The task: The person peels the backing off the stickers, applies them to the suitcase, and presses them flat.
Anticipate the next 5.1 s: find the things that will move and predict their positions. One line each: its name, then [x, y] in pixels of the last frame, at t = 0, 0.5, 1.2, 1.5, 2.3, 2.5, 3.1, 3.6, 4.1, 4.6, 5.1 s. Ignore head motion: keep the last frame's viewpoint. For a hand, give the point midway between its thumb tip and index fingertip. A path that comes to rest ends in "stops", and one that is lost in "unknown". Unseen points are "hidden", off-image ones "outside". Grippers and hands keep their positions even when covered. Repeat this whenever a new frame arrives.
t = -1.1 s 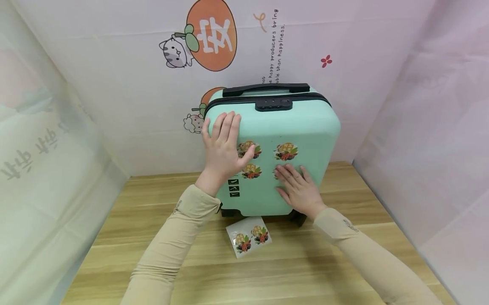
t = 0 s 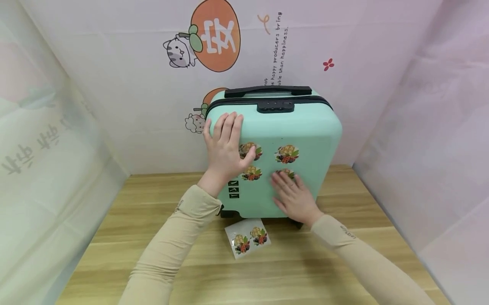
left hand: [254, 130] [252, 131] [252, 129] [252, 129] [250, 129] [250, 128] [249, 127] [250, 128] [250, 129] [250, 128] [247, 152]
right hand: [278, 188] [283, 178] [282, 189] [286, 186] [289, 194] [281, 195] [279, 186] [279, 189] [284, 187] [278, 203] [277, 211]

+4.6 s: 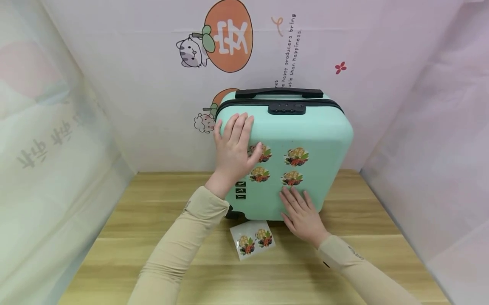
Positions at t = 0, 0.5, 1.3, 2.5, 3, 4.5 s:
colorful fruit sticker: [246, 245] [246, 245] [246, 245] [245, 250] [243, 256] [245, 228]
left hand: [261, 130] [257, 153] [243, 220] [243, 249] [238, 255] [239, 223]
right hand: [286, 205] [284, 213] [265, 233] [257, 251] [255, 255] [262, 230]

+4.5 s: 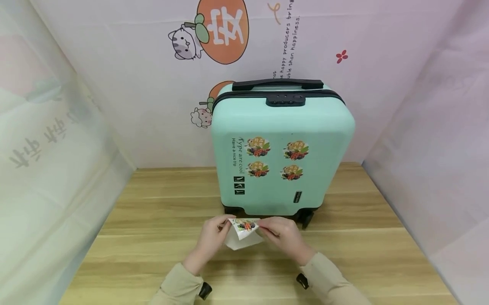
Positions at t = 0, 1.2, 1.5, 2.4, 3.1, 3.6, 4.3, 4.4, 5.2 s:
colorful fruit sticker: [244, 226] [242, 231] [242, 234] [244, 231] [245, 233] [245, 232] [244, 237] [243, 237] [236, 240]
right hand: [262, 227] [254, 229] [249, 229] [249, 226] [250, 228] [251, 228] [250, 231] [250, 231] [245, 240]

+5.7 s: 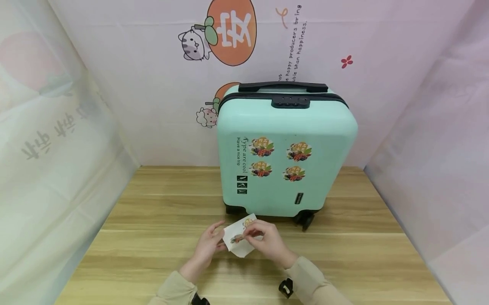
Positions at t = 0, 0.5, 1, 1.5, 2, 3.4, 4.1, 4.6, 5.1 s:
white sticker backing sheet: [241, 236] [237, 235] [234, 234] stops
colorful fruit sticker: [238, 239] [250, 218] [255, 217] [248, 224] [248, 228] [256, 209] [259, 195] [260, 191] [261, 192]
left hand: [228, 227] [224, 231] [223, 230] [244, 218] [247, 222] [254, 207] [258, 193] [261, 190] [262, 191]
right hand: [248, 237] [261, 217] [265, 215] [261, 221] [258, 224] [267, 203] [268, 194] stops

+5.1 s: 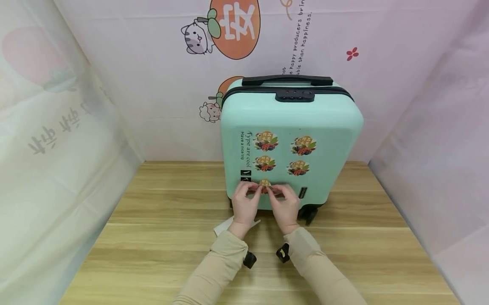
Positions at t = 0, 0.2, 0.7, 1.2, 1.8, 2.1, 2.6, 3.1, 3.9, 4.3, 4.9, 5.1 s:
left hand: [266, 186] [266, 185] [265, 184] [262, 181] [250, 187] [237, 177] [241, 150] [256, 132] [261, 134] stops
right hand: [273, 187] [273, 186] [273, 186] [276, 187] [276, 187] [277, 193] [272, 201] [270, 209] [271, 186] [262, 199] [273, 191] [264, 201]

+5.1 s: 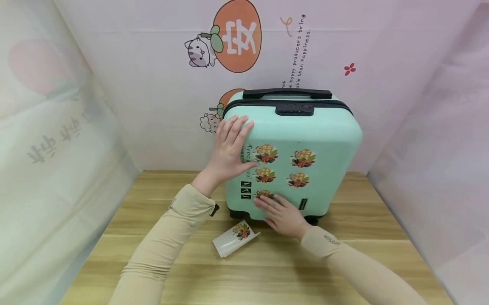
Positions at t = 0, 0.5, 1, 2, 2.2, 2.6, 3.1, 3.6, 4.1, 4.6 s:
right hand: [264, 211] [261, 205] [259, 213] [259, 211] [263, 204] [262, 213] [274, 206] [272, 217] [268, 215] [263, 203]

